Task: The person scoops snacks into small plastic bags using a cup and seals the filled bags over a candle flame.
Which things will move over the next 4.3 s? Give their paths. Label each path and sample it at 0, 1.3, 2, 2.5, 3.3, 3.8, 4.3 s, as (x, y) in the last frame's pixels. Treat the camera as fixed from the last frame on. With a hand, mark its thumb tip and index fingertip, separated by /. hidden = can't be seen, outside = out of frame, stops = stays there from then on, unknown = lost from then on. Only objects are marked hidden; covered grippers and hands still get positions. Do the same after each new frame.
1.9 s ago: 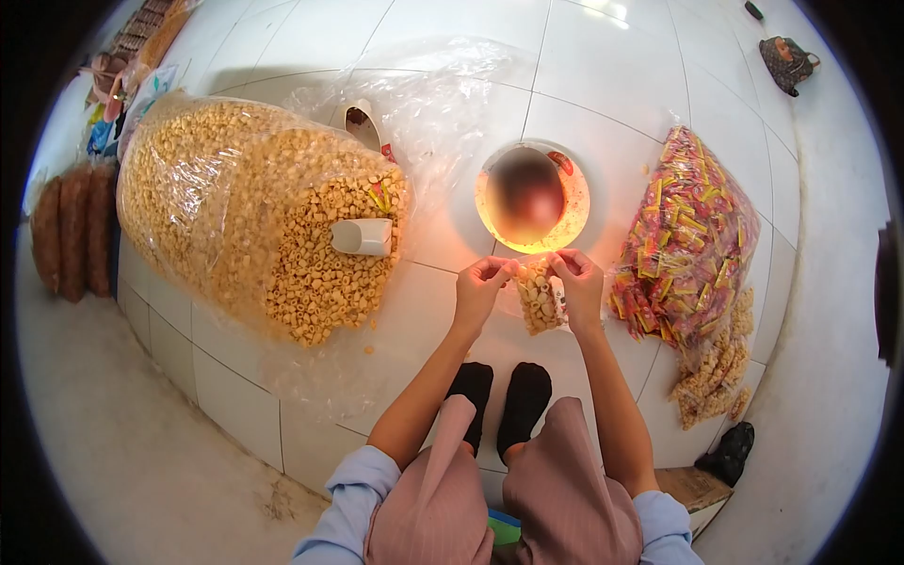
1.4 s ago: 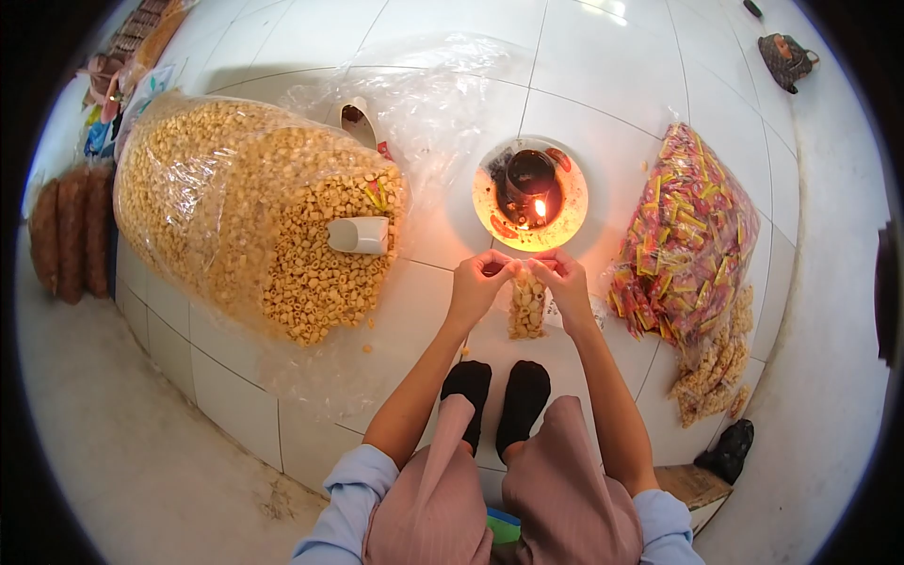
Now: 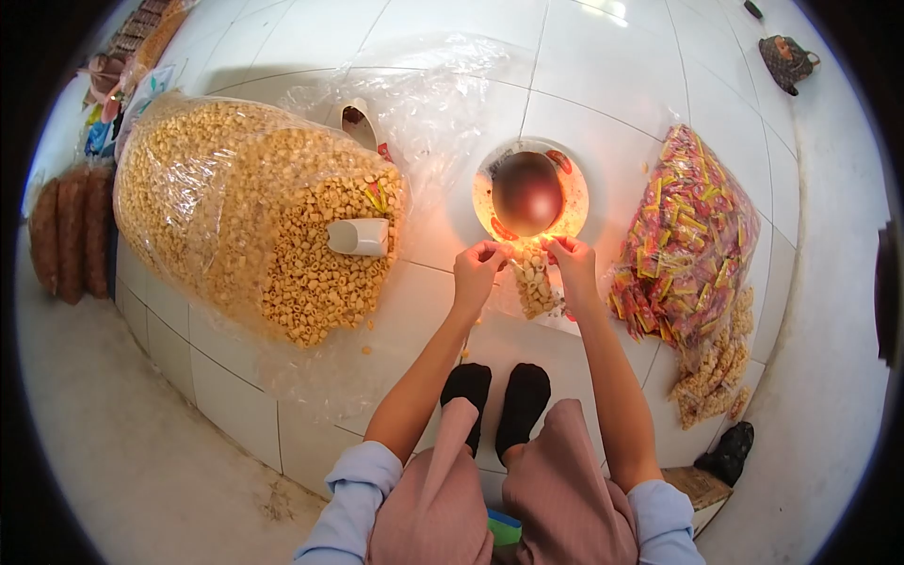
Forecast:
small clear bag of snacks: (533, 282) (541, 266) (551, 257) (553, 299) (538, 292) (544, 285) (543, 280)
left hand: (508, 246)/(510, 252) (503, 233)/(507, 239) (520, 221)/(524, 227) (541, 274)/(537, 271) (524, 269)/(521, 266) (531, 244)/(528, 241) (521, 241)/(525, 247)
right hand: (545, 239)/(544, 243) (551, 223)/(549, 228) (569, 215)/(567, 217) (583, 274)/(584, 264) (566, 271)/(567, 261) (569, 247)/(566, 247) (565, 239)/(562, 241)

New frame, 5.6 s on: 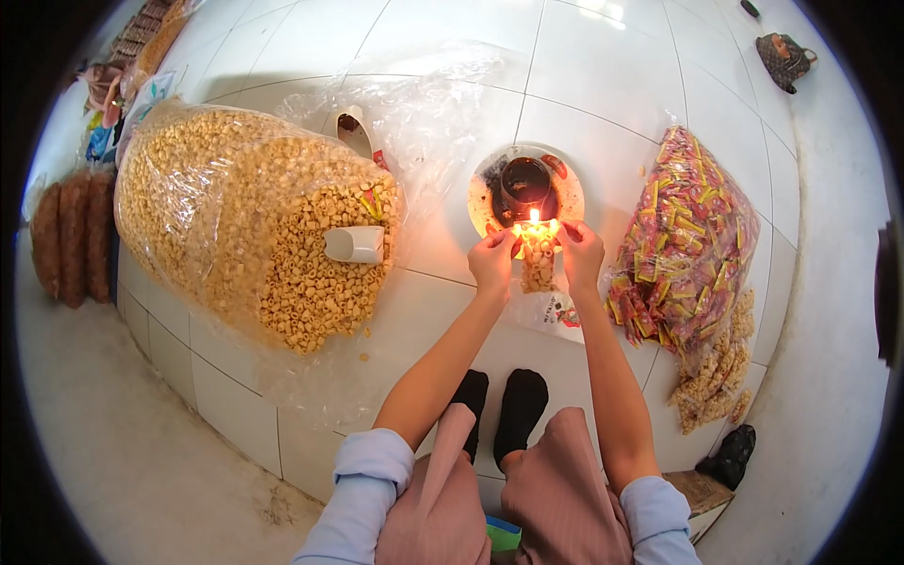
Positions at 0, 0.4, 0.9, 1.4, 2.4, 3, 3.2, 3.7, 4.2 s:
small clear bag of snacks: (537, 260) (543, 260) (550, 263) (580, 404) outside outside (709, 500) (768, 403) (742, 403)
left hand: (512, 231)/(514, 231) (519, 230)/(521, 228) (530, 230)/(532, 230) (555, 378)/(547, 340) unknown
right hand: (557, 224)/(558, 225) (566, 224)/(565, 225) (577, 228)/(575, 229) (609, 386)/(622, 381) unknown

